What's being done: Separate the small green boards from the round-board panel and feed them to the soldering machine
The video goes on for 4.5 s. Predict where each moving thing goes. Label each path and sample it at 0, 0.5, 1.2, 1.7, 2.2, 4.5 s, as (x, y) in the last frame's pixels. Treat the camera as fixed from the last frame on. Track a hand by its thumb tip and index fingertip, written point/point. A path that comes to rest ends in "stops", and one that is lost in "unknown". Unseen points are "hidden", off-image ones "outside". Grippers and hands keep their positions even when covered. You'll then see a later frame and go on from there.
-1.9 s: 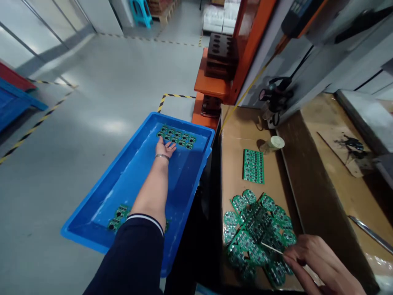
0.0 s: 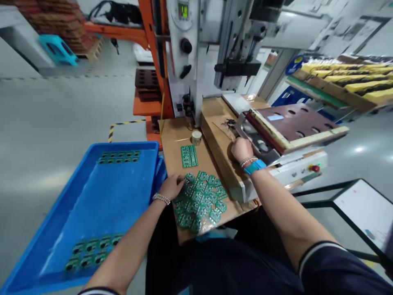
thin wooden stick: (218, 156) (230, 140) stops
green circuit board panel: (194, 199) (194, 199) (196, 202) (196, 202) (192, 202) (175, 166)
left hand: (184, 181)/(183, 176) (189, 196)/(185, 191) (192, 205)/(179, 195) (190, 219)/(177, 213) (184, 210)/(178, 205) (147, 183)/(144, 176)

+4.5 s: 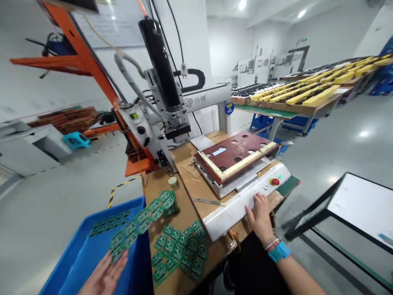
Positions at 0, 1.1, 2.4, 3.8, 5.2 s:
green circuit board panel: (144, 221) (209, 136) (208, 137) (203, 138) (200, 137)
left hand: (117, 247)/(114, 240) (186, 141)/(187, 140) (186, 140)/(188, 139) (181, 144)/(183, 142) (177, 144)/(179, 142)

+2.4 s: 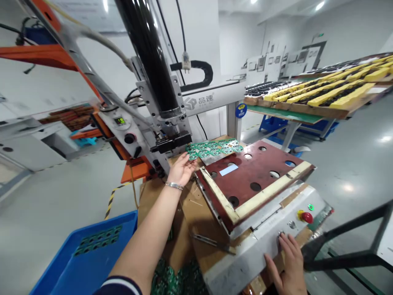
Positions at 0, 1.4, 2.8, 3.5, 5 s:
green circuit board panel: (214, 149) (207, 150) (203, 149) (202, 150) (192, 153)
left hand: (186, 153)/(188, 151) (180, 156)/(182, 154) (175, 157)/(177, 154) (172, 158)/(175, 156) (165, 165)/(165, 163)

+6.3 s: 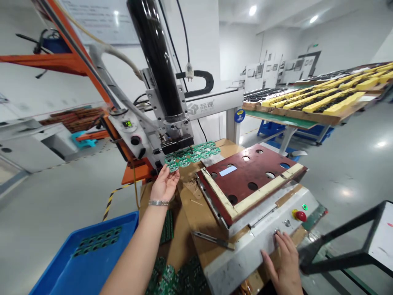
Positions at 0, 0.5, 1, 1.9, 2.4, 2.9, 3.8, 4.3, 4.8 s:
green circuit board panel: (192, 155) (192, 154) (191, 155) (182, 159) (184, 159) (182, 160) (176, 166) stops
left hand: (167, 167)/(167, 164) (167, 166)/(167, 164) (167, 169)/(166, 166) (155, 173)/(156, 170) (155, 171)/(158, 168) (155, 173)/(156, 170) (153, 182)/(149, 179) (148, 185)/(144, 181) (149, 183)/(145, 180)

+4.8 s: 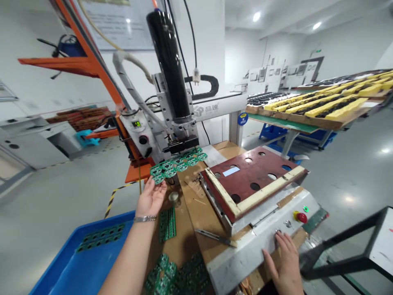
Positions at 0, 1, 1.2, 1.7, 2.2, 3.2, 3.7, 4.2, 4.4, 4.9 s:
green circuit board panel: (178, 165) (177, 165) (180, 165) (174, 200) (187, 287) (179, 254) (204, 175) (213, 156) (214, 155) (216, 153)
left hand: (155, 181)/(152, 177) (154, 183)/(151, 178) (156, 182)/(153, 178) (148, 237)/(142, 231) outside outside/(126, 274) (179, 197)/(176, 188) (195, 166)/(193, 161) (197, 167)/(194, 161) (199, 166)/(194, 158)
right hand: (264, 253)/(274, 234) (264, 252)/(274, 234) (264, 251)/(273, 233) (233, 260)/(222, 248) (192, 251)/(186, 243) (293, 224)/(283, 220) (263, 251)/(271, 234) (263, 252)/(274, 233) stops

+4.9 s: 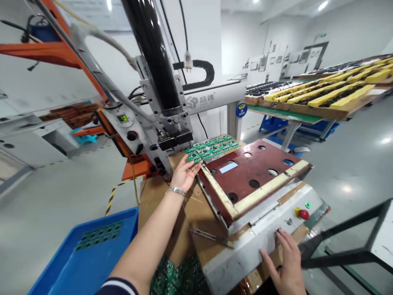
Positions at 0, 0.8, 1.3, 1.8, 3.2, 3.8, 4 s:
green circuit board panel: (212, 148) (212, 149) (213, 150) (211, 150) (203, 152) stops
left hand: (193, 163)/(189, 155) (194, 162)/(189, 154) (194, 163)/(190, 155) (193, 163)/(189, 156) (179, 164)/(179, 159) (184, 169)/(179, 160) (185, 168)/(180, 160)

